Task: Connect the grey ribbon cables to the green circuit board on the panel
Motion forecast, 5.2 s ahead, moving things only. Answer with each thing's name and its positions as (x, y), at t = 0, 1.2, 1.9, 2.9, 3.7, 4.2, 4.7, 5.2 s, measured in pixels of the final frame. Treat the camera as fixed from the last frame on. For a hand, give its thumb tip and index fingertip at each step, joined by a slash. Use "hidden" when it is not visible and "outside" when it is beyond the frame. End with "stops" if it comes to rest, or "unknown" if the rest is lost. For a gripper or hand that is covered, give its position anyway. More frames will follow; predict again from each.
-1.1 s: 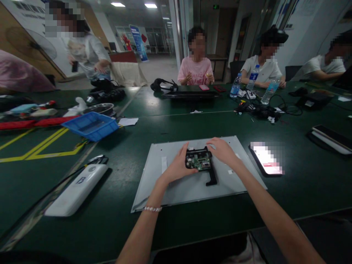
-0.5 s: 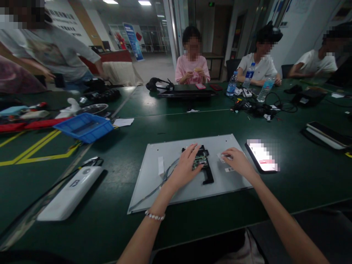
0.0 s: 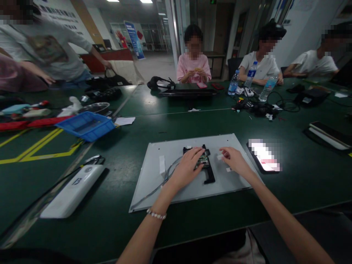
grey cable bundle with white tape strip: (162, 164) (162, 164) (162, 164) (170, 169) (172, 171) (174, 172) (172, 172) (169, 167)
short flat ribbon cable with white end: (221, 156) (210, 158) (213, 159) stops
left hand: (202, 165)/(206, 151) (208, 167)/(211, 163) (171, 154)/(174, 148) (165, 161)/(166, 162) (170, 173)/(172, 169) (172, 175)/(172, 166) (175, 175)/(175, 170) (166, 174)/(171, 171)
right hand: (224, 158)/(219, 153) (213, 160)/(210, 158) (219, 158)/(214, 156) (213, 162)/(205, 158) (179, 188)/(174, 182) (176, 210)/(175, 185) (216, 157)/(212, 156) (217, 162)/(212, 160)

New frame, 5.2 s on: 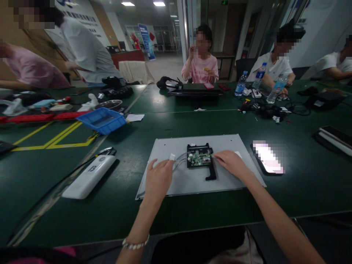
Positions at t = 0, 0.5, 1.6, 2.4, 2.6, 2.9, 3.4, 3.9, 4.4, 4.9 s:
grey cable bundle with white tape strip: (173, 161) (169, 164) (165, 154) stops
short flat ribbon cable with white end: (215, 158) (222, 157) (223, 154) stops
left hand: (170, 166)/(175, 165) (170, 163)/(173, 160) (192, 138)/(193, 140) (196, 159)/(192, 140) (195, 164)/(193, 140) stops
right hand: (219, 160)/(214, 157) (225, 158)/(222, 157) (225, 155)/(222, 155) (225, 156)/(221, 152) (227, 155)/(224, 151) (226, 155)/(223, 148) (226, 155)/(222, 151) (227, 154)/(223, 149) (229, 155)/(225, 152) (228, 152)/(227, 151)

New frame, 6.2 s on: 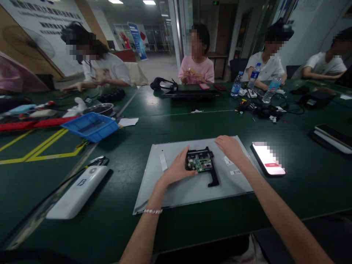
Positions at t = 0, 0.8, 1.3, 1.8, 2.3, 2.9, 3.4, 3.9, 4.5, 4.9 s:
short flat ribbon cable with white end: (228, 161) (228, 159) (231, 160) (231, 160) (231, 160) (231, 160) (231, 160) (230, 159) (217, 160) (215, 161)
small white tape piece: (216, 142) (220, 150) (220, 150) (217, 147) (190, 148) (190, 149) (192, 146) hidden hidden hidden
left hand: (197, 173)/(189, 146) (197, 172)/(190, 146) (196, 172)/(190, 146) (196, 173)/(190, 146) (196, 173)/(190, 146) (196, 173)/(191, 146) (196, 172)/(189, 145) (204, 172)/(206, 151) (210, 169)/(213, 160) (211, 171)/(216, 163)
right hand: (215, 146)/(214, 144) (227, 158)/(225, 157) (228, 152)/(226, 149) (217, 146)/(214, 147) (195, 150)/(193, 151) (193, 151)/(190, 152) (201, 151)/(194, 144) (233, 158)/(227, 155) (221, 159)/(219, 157) (218, 161)/(216, 160)

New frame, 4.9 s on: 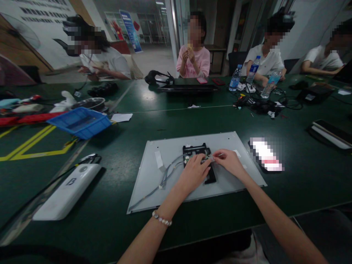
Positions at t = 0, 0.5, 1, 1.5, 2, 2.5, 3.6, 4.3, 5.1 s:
grey cable bundle with white tape strip: (158, 159) (158, 159) (158, 159) (158, 159) (158, 159) (159, 159) (164, 149) (170, 166) (172, 167)
left hand: (208, 168)/(213, 160) (208, 167)/(212, 162) (208, 167)/(213, 160) (188, 151)/(190, 143) (155, 153)/(156, 147) (157, 155)/(159, 151) (155, 153)/(157, 153) (168, 163)/(171, 162) (167, 161)/(170, 159)
right hand: (215, 158)/(213, 157) (215, 160)/(212, 160) (216, 158)/(212, 158) (218, 158)/(211, 157) (216, 160)/(210, 159) (215, 163)/(210, 159) (220, 157)/(213, 153) (191, 176)/(182, 169) (179, 184)/(175, 182)

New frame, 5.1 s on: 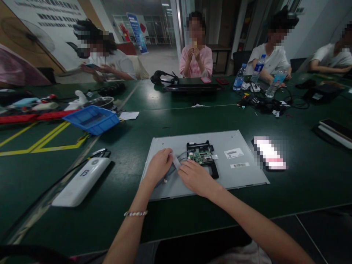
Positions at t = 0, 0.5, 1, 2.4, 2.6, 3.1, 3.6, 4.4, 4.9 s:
grey cable bundle with white tape strip: (176, 162) (176, 161) (177, 164) (177, 165) (177, 163) (176, 161) (172, 159) (170, 160) (167, 157)
left hand: (171, 156)/(174, 154) (176, 161)/(181, 157) (173, 162)/(176, 159) (173, 159)/(176, 159) (172, 157)/(175, 157) (170, 154)/(171, 146) (168, 153)/(172, 149) (171, 151)/(174, 144) (191, 142)/(192, 146)
right hand: (183, 177)/(179, 175) (180, 179)/(177, 174) (179, 190)/(178, 178) (183, 185)/(181, 184) (183, 182)/(179, 181) (183, 182)/(177, 179) (201, 162)/(194, 156) (222, 154)/(221, 155) (223, 154)/(221, 153)

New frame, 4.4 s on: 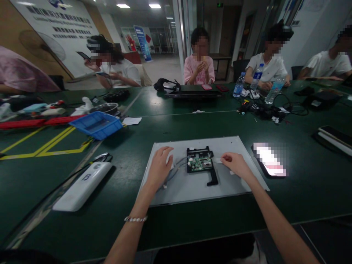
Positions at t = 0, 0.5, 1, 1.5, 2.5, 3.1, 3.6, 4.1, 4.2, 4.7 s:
left hand: (172, 156)/(175, 149) (192, 148)/(193, 151) (222, 153)/(224, 152) (205, 148)/(204, 150) (203, 149)/(203, 151) (203, 159)/(208, 154) (208, 165)/(213, 162) (208, 166)/(213, 163) (208, 165)/(213, 162) (192, 154)/(195, 148)

